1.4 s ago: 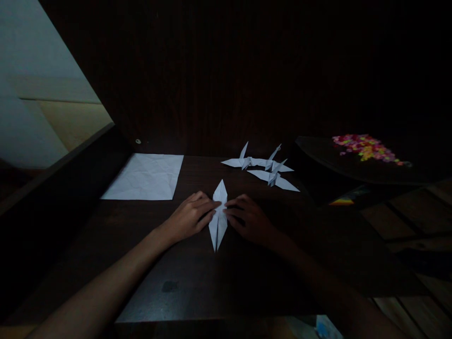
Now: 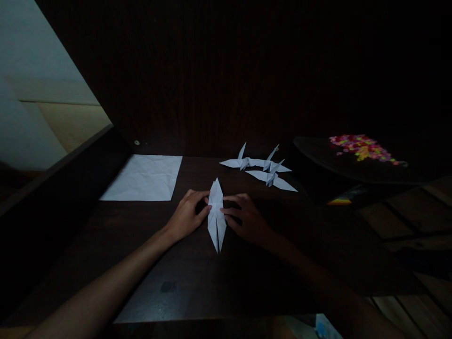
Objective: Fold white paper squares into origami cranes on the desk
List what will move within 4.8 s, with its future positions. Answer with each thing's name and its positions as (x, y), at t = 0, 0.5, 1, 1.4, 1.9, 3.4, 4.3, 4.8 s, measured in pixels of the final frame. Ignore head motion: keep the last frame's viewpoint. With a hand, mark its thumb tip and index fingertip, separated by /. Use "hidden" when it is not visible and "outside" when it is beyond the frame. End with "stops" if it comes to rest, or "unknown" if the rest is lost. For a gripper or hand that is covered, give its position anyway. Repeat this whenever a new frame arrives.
left hand: (210, 206)/(213, 195) (209, 209)/(217, 208) (210, 209)/(217, 207) (210, 210)/(216, 206) (211, 209)/(215, 204) (210, 214)/(216, 211) (216, 215)/(221, 209) (217, 217)/(223, 212)

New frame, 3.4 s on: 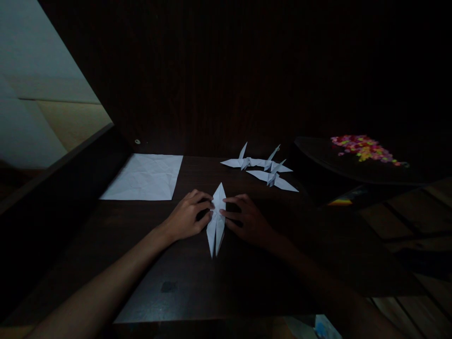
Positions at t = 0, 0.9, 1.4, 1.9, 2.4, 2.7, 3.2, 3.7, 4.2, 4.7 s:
left hand: (211, 213)/(217, 211) (216, 214)/(222, 208) (217, 217)/(223, 212) (216, 217)/(222, 202) (217, 225)/(221, 227) (217, 221)/(225, 220) (215, 218)/(221, 215) (205, 225)/(223, 212) (208, 227)/(221, 211) (213, 210)/(216, 200)
right hand: (226, 220)/(219, 214) (224, 224)/(218, 220) (224, 224)/(216, 219) (225, 223)/(217, 218) (226, 223)/(227, 224) (224, 219)/(229, 221) (227, 220)/(223, 220) (226, 228)/(224, 219) (228, 223)/(226, 218) (227, 216)/(225, 214)

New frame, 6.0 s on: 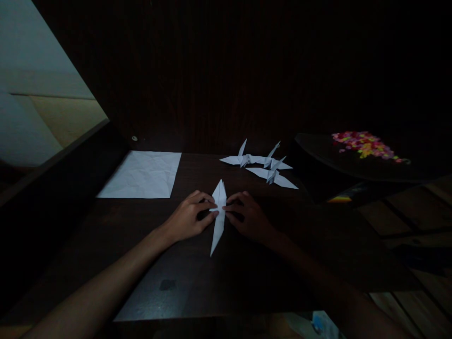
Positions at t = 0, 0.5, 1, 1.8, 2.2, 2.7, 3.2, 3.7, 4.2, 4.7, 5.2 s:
partly folded white paper crane: (219, 213) (217, 212) (218, 209) (218, 207) (213, 214) (212, 216) (217, 219) (218, 218) (221, 202) stops
left hand: (217, 214)/(221, 211) (222, 226)/(223, 212) (217, 225)/(220, 209) (215, 218)/(217, 215) (213, 210)/(216, 212) (208, 208)/(218, 207) (209, 219)/(218, 211) (213, 222)/(218, 211) (217, 210)/(216, 210) (220, 210)/(219, 212) (217, 207)/(216, 211)
right hand: (228, 214)/(222, 211) (224, 214)/(221, 212) (227, 219)/(219, 216) (227, 219)/(216, 215) (226, 221)/(217, 217) (224, 221)/(217, 214) (227, 226)/(220, 209) (227, 227)/(220, 209) (224, 213)/(222, 212) (226, 208)/(229, 214) (224, 209)/(232, 203)

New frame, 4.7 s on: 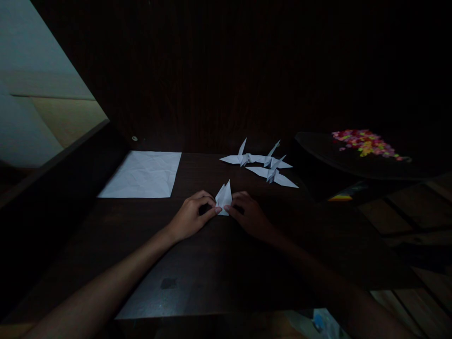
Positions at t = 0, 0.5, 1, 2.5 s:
right hand: (225, 207)/(229, 213) (224, 208)/(232, 202) (226, 206)/(226, 206) (223, 213)/(228, 222)

